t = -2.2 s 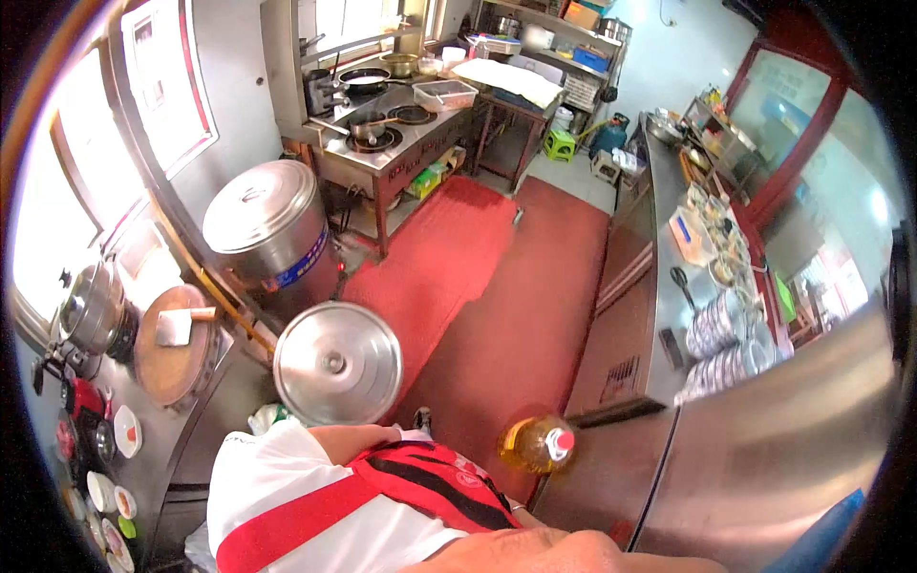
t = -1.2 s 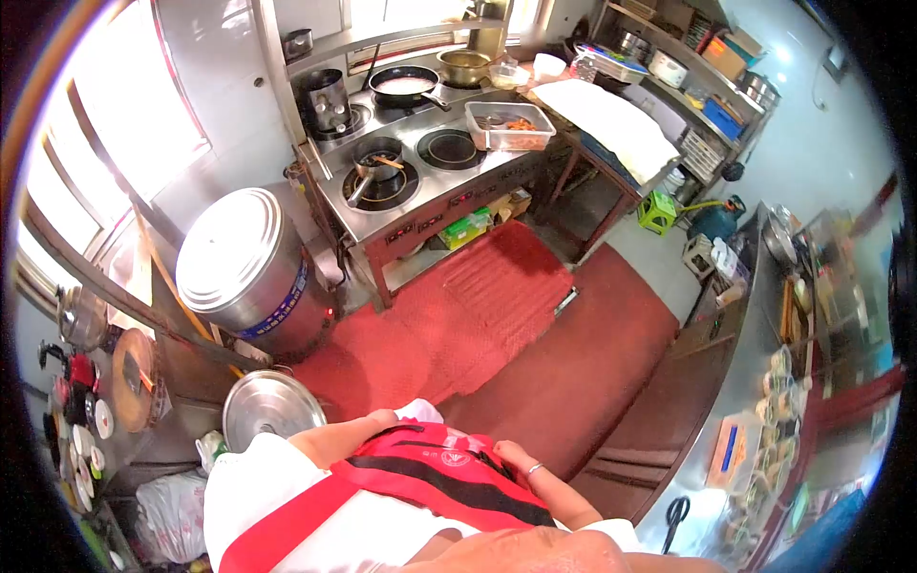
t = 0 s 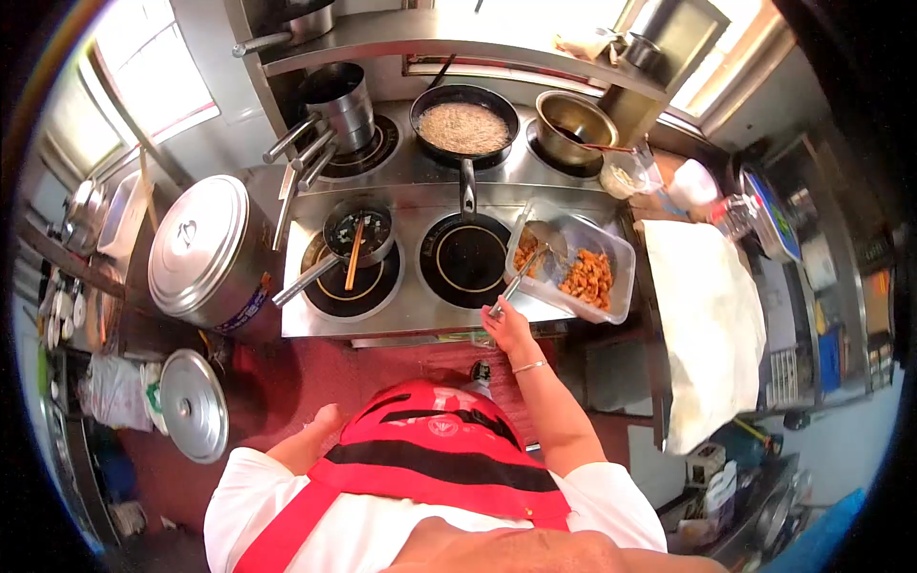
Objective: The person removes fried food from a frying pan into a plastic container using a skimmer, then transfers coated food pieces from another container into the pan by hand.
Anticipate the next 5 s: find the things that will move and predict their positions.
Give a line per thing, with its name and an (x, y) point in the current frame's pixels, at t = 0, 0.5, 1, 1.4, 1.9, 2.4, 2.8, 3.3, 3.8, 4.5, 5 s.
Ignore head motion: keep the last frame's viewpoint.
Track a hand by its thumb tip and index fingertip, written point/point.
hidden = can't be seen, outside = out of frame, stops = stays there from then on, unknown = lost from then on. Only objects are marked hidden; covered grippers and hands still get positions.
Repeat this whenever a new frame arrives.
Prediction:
metal mesh skimmer: (540, 246) (581, 207) (507, 84) (486, 101) (453, 127) (453, 121) (473, 103) (471, 104) (468, 101) (471, 84) (478, 86)
left hand: (346, 421)/(343, 418) (400, 394)/(398, 398) (390, 378)/(385, 382) (418, 276)/(417, 277) (469, 204)/(471, 206) (466, 209)/(467, 208) (428, 256)/(435, 259) (409, 290)/(417, 290) (412, 300)/(420, 300) (417, 307)/(424, 306) (422, 303)/(430, 304)
right hand: (501, 300)/(496, 305) (606, 286)/(610, 282) (539, 138)/(542, 124) (517, 149)/(519, 143) (488, 149)/(493, 151) (492, 149)/(499, 151) (511, 152)/(513, 153) (509, 149)/(503, 149) (505, 148)/(503, 148) (511, 133)/(511, 133) (523, 136)/(515, 134)

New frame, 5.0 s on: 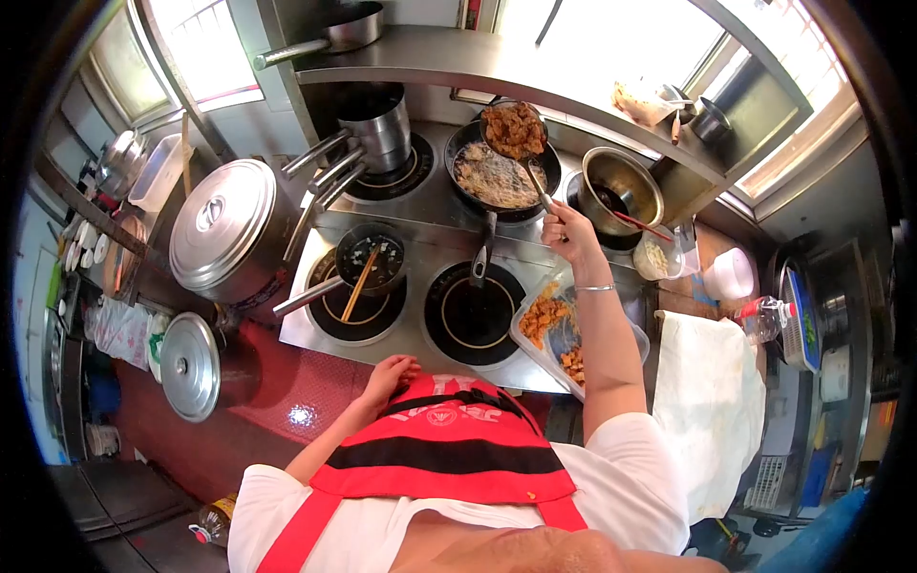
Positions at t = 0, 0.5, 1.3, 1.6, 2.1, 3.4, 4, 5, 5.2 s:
metal mesh skimmer: (516, 139) (518, 139) (515, 163) (515, 161) (518, 161) (649, 344) (630, 229) (513, 177) (494, 182)
left hand: (407, 360)/(416, 361) (412, 361)/(421, 361) (416, 361)/(425, 361) (417, 361)/(425, 362) (416, 363)/(424, 363) (477, 376)/(480, 378) (453, 368)/(458, 370) (403, 361)/(411, 362) (403, 360)/(411, 360)
right hand: (553, 207)/(546, 201) (555, 208)/(552, 205) (554, 220)/(552, 218) (551, 222)/(548, 218) (552, 222)/(548, 215) (645, 425)/(658, 411) (639, 332)/(635, 317) (564, 213)/(566, 217) (540, 209)/(549, 213)

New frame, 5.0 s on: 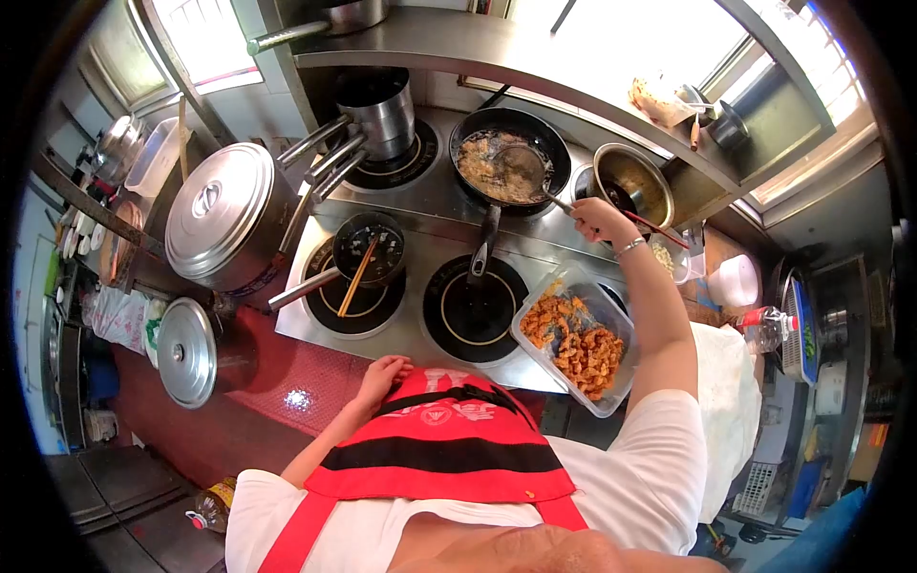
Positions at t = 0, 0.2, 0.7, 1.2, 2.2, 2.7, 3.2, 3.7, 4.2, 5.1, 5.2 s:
metal mesh skimmer: (521, 172) (501, 177) (495, 170) (522, 162) (496, 165) (535, 143) (539, 169) (500, 176) (484, 166) (534, 164) (529, 161)
left hand: (401, 361)/(409, 361) (400, 360)/(409, 360) (470, 269)/(472, 271) (472, 266)/(476, 272) stops
right hand: (574, 213)/(575, 217) (548, 208)/(558, 213) (529, 200)/(517, 202) (560, 196)/(563, 198) (528, 198)/(533, 203) (573, 189)/(573, 191) (586, 200)/(595, 209) (547, 209)/(557, 213) (528, 201)/(532, 207) (561, 194)/(567, 197) (551, 191)/(557, 194)

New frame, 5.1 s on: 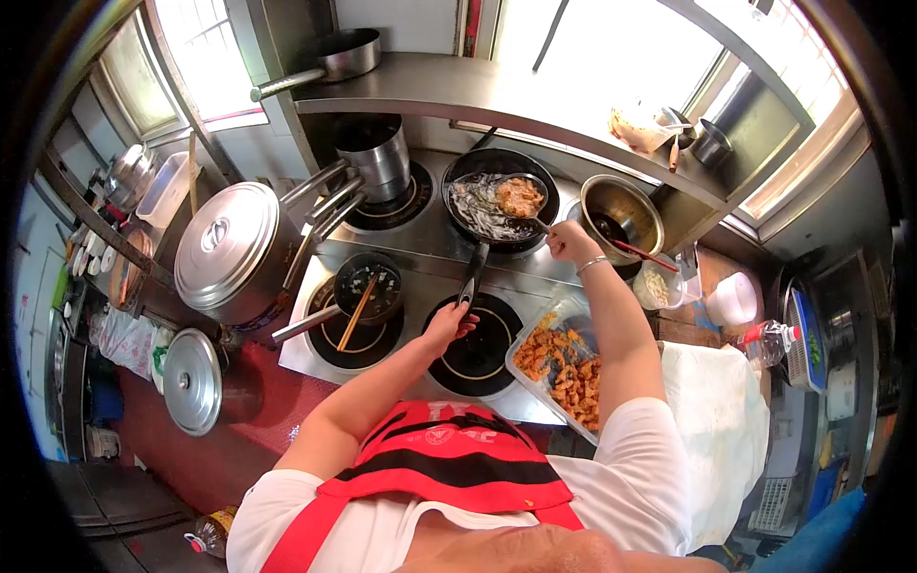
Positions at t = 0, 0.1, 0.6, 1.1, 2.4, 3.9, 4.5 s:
metal mesh skimmer: (520, 201) (515, 198) (475, 194) (499, 189) (520, 163) (516, 184) (508, 180)
left hand: (466, 302)/(471, 310) (466, 302)/(471, 310) (464, 307)/(471, 312) (430, 350)/(440, 353) (397, 390)/(406, 391) (408, 393)/(416, 394) (407, 392)/(414, 391)
right hand: (548, 229)/(553, 231) (537, 226)/(543, 228) (505, 226)/(510, 231) (534, 250)/(529, 246) (552, 237)/(547, 232) (561, 243)/(556, 241) (551, 247)/(545, 240)

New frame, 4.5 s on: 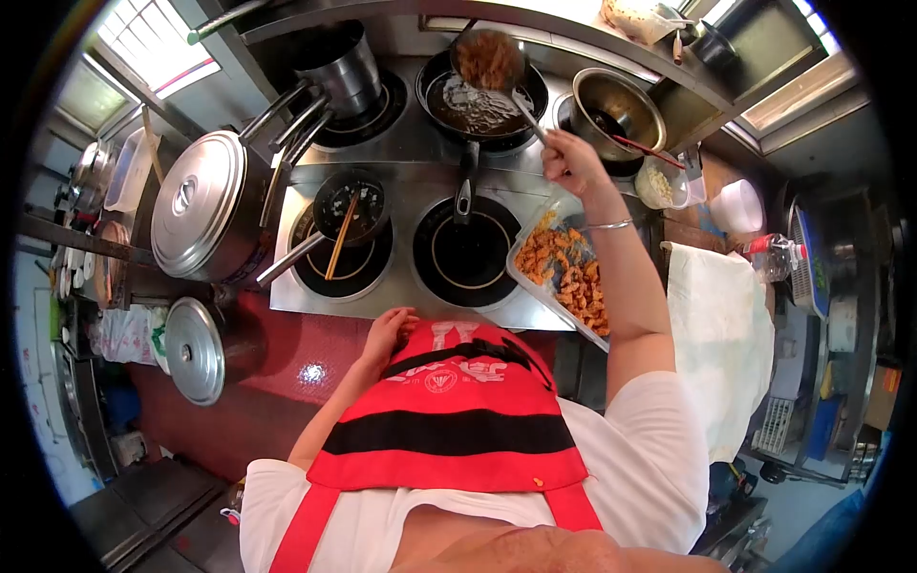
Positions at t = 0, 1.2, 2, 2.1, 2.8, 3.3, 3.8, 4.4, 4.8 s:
metal mesh skimmer: (491, 69) (490, 90) (594, 150) (622, 192) (661, 246) (519, 74) (480, 98) (455, 92) (521, 62)
left hand: (405, 312)/(412, 310) (402, 309)/(410, 308) (432, 308)/(439, 309) (441, 308)/(447, 310) (464, 315)/(467, 316) (414, 315)/(422, 316) (386, 316)/(395, 315) (391, 314)/(400, 314) (384, 318)/(393, 317)
right hand: (548, 137)/(540, 131) (540, 150)/(533, 148) (646, 274)/(637, 254) (665, 312)/(661, 292) (666, 352)/(667, 337) (571, 146)/(575, 133) (528, 143)/(527, 139) (518, 134)/(522, 138) (554, 106)/(552, 105)

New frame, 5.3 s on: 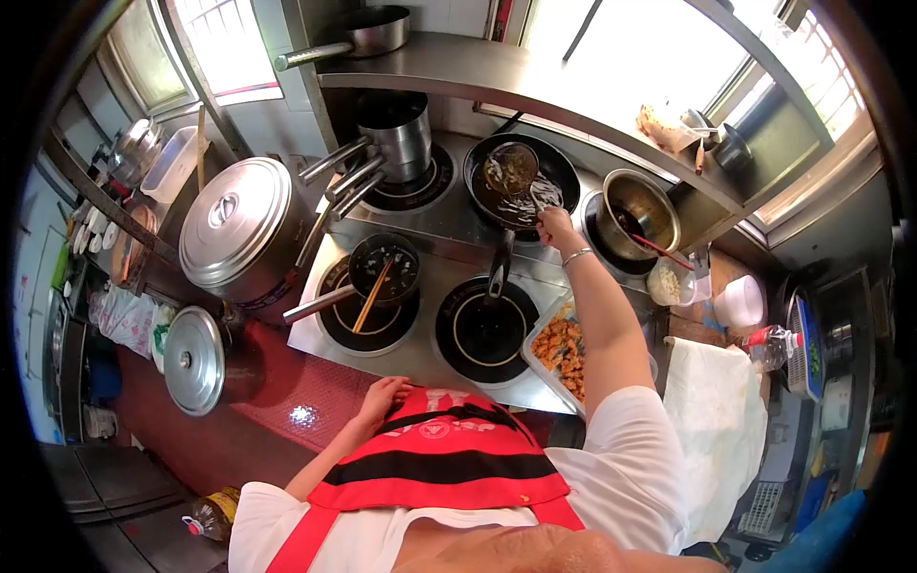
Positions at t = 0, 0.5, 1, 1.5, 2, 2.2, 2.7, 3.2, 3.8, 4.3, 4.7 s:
metal mesh skimmer: (513, 172) (503, 190) (565, 175) (529, 200) (498, 191) (499, 185) (537, 199) (538, 199) (426, 203) (376, 263) (381, 259)
left hand: (400, 380)/(408, 381) (406, 381)/(414, 382) (402, 384)/(411, 384) (402, 384)/(411, 384) (401, 382)/(409, 382) (404, 380)/(413, 381) (415, 381)/(423, 382) (416, 383)/(424, 385) (410, 384)/(420, 385) (383, 386)/(393, 388) (392, 394)/(398, 399)
right hand: (540, 213)/(540, 213) (551, 238)/(549, 240) (600, 219)/(600, 216) (576, 238)/(578, 241) (539, 230)/(547, 237) (545, 229)/(547, 236) (573, 265)/(565, 257) (572, 270)/(565, 268) (494, 284)/(485, 275) (416, 320)/(413, 319) (436, 341)/(424, 348)

